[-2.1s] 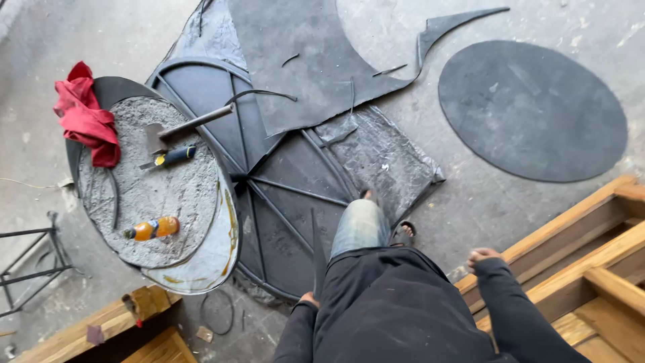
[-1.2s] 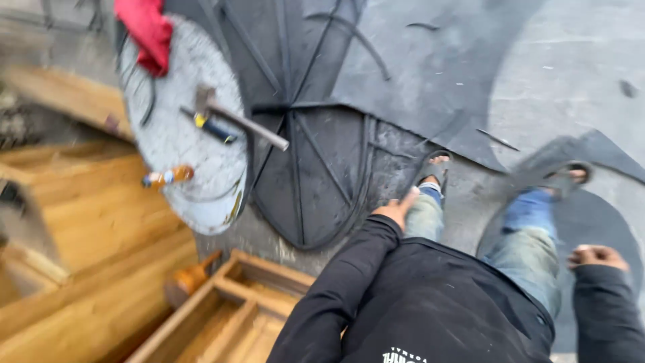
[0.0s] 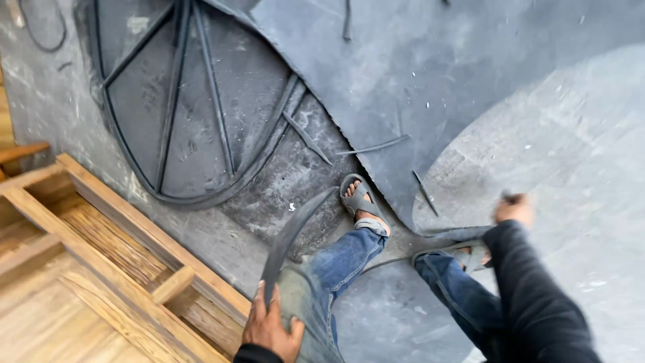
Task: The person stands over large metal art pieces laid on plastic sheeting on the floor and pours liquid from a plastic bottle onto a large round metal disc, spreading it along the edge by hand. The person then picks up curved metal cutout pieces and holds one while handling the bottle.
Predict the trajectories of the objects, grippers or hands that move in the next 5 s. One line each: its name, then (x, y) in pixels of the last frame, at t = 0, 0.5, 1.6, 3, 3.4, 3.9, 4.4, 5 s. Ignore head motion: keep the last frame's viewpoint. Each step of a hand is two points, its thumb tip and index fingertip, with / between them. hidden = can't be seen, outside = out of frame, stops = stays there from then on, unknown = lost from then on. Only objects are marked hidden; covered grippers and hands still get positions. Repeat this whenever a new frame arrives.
dark gray crescent-shaped cutout: (278, 252) (281, 262) (193, 227) (150, 209) (147, 206) (159, 209) (155, 198) (145, 199)
small dark spreader scrap: (509, 198) hidden outside outside outside outside outside outside
left hand: (295, 320)/(273, 285) (286, 307)/(284, 279) (200, 253)/(210, 235) (151, 224)/(157, 211) (149, 222)/(155, 209) (160, 220)/(162, 211) (156, 211)/(161, 202) (144, 215)/(152, 205)
right hand: (505, 203)/(511, 200) (350, 298)/(349, 291) outside outside outside outside outside outside

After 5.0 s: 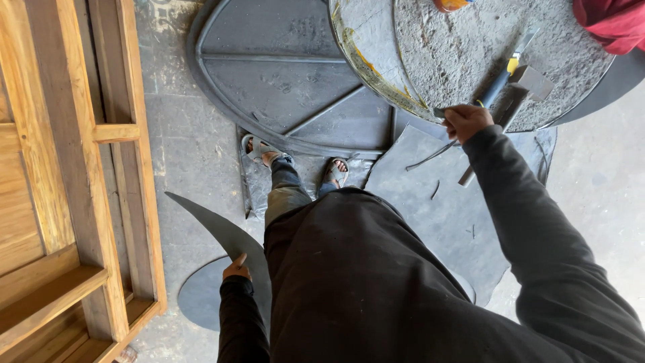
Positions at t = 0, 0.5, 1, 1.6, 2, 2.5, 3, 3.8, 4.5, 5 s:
dark gray crescent-shaped cutout: (242, 246) (239, 243) (237, 242) (232, 245) (230, 255) (228, 264) (230, 255) (225, 258) (225, 253) (231, 253)
small dark spreader scrap: (439, 113) (441, 125) (461, 149) (432, 119) (377, 3) (378, 4) (378, 5) (371, 56) (397, 117) (405, 119)
left hand: (244, 268)/(245, 254) (244, 263)/(244, 251) (239, 263)/(241, 252) (236, 266)/(238, 254) (231, 279)/(235, 263) (228, 287)/(233, 271) (232, 279)/(236, 263) (227, 278)/(230, 267) (226, 276)/(227, 260) (219, 279)/(222, 262)
right hand: (448, 113)/(444, 112) (446, 122)/(440, 123) (464, 149)/(461, 148) (436, 122)/(438, 121) (389, 0)/(381, 4) (379, 29)/(376, 42) (385, 7)/(384, 2) (372, 57)/(378, 62) (406, 121)/(391, 114) (436, 144)/(438, 153)

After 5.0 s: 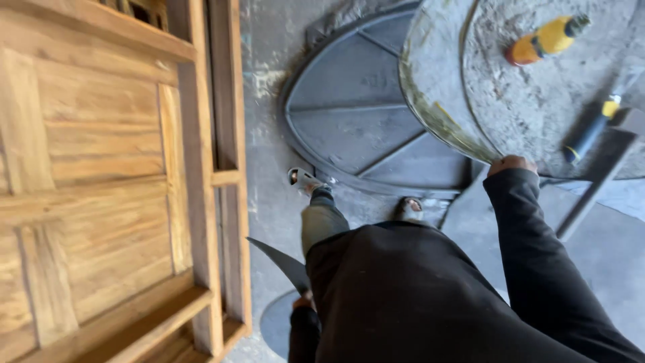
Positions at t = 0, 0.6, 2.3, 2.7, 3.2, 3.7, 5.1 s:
dark gray crescent-shaped cutout: (293, 270) (221, 253) outside outside outside outside outside
small dark spreader scrap: (463, 139) (470, 138) outside outside outside outside outside
left hand: (284, 295)/(285, 279) (220, 272)/(222, 251) outside outside outside outside outside
right hand: (499, 163)/(502, 172) (474, 137)/(474, 143) outside outside outside outside outside

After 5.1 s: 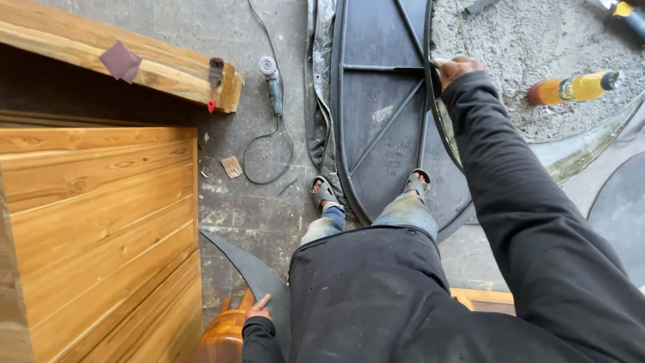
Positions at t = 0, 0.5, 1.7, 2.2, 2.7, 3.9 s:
dark gray crescent-shaped cutout: (264, 283) (268, 278) (273, 241) (266, 249) (281, 243) (269, 248)
small dark spreader scrap: (436, 66) (433, 73) (494, 192) (533, 216) hidden hidden
left hand: (264, 310)/(269, 294) (268, 305)/(272, 288) (262, 270)/(272, 254) (256, 277)/(265, 262) (270, 273)/(279, 257) (263, 283)/(272, 266)
right hand: (444, 67)/(438, 63) (443, 79)/(435, 74) (502, 197)/(498, 199) (538, 223)/(530, 211) (477, 194)/(474, 193) (506, 168)/(502, 171)

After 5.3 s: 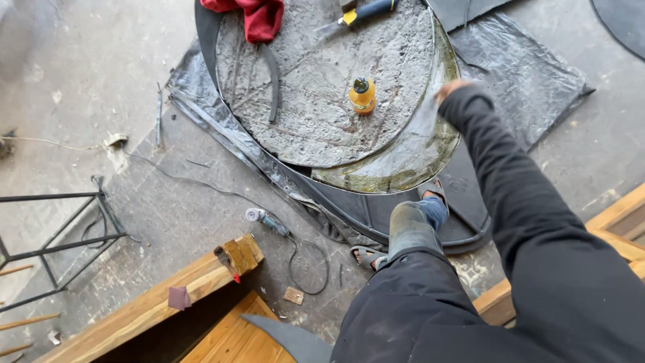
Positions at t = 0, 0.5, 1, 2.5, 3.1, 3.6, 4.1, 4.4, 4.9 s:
dark gray crescent-shaped cutout: hidden hidden outside outside (278, 333) (281, 327) (271, 329) (281, 333) (304, 316)
small dark spreader scrap: hidden (445, 89) (447, 79) (360, 203) hidden hidden (272, 187) stops
orange plastic glue bottle: (362, 97) (362, 97) (362, 97) (362, 97) (362, 97) (362, 97) (362, 97) (331, 113) (409, 118)
right hand: (448, 104)/(445, 103) (454, 94)/(450, 96) (464, 77)/(457, 71) (377, 196)/(378, 189) (357, 168)/(365, 169) (370, 168)/(360, 165) (343, 122)/(311, 138) (313, 104)/(306, 107) (363, 141)/(380, 121)

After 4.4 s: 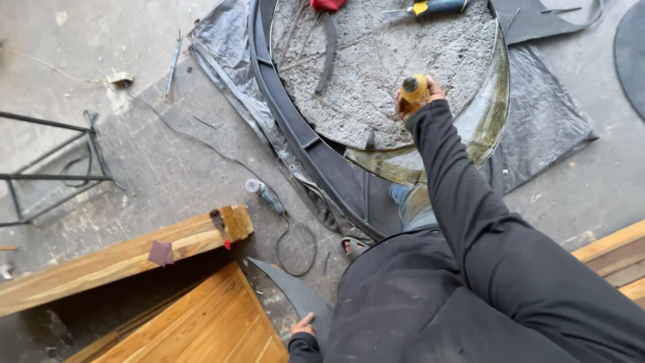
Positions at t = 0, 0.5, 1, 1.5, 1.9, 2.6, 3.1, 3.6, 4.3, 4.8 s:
dark gray crescent-shaped cutout: (305, 300) (328, 288) (327, 303) (306, 310) (306, 308) (302, 306) (306, 310) (307, 314) (310, 327) (312, 329)
orange plastic glue bottle: (413, 93) (481, 116) (498, 106) (496, 113) (495, 123) (474, 120) (483, 130) (507, 123) (508, 119) (511, 110)
left hand: (310, 326)/(312, 308) (333, 308)/(334, 296) (333, 325)/(333, 312) (310, 338)/(311, 322) (309, 337)/(311, 320) (313, 330)/(311, 318) (312, 336)/(314, 320) (311, 342)/(314, 326) (316, 359)/(317, 341) outside/(320, 345)
right hand: (430, 73)/(417, 76) (454, 122)/(479, 105) (495, 88)/(514, 88) (489, 100)/(521, 77) (508, 98)/(513, 101) (481, 118)/(496, 110) (482, 124)/(499, 117) (524, 100)/(525, 103) (522, 95)/(524, 96) (523, 85)/(523, 86)

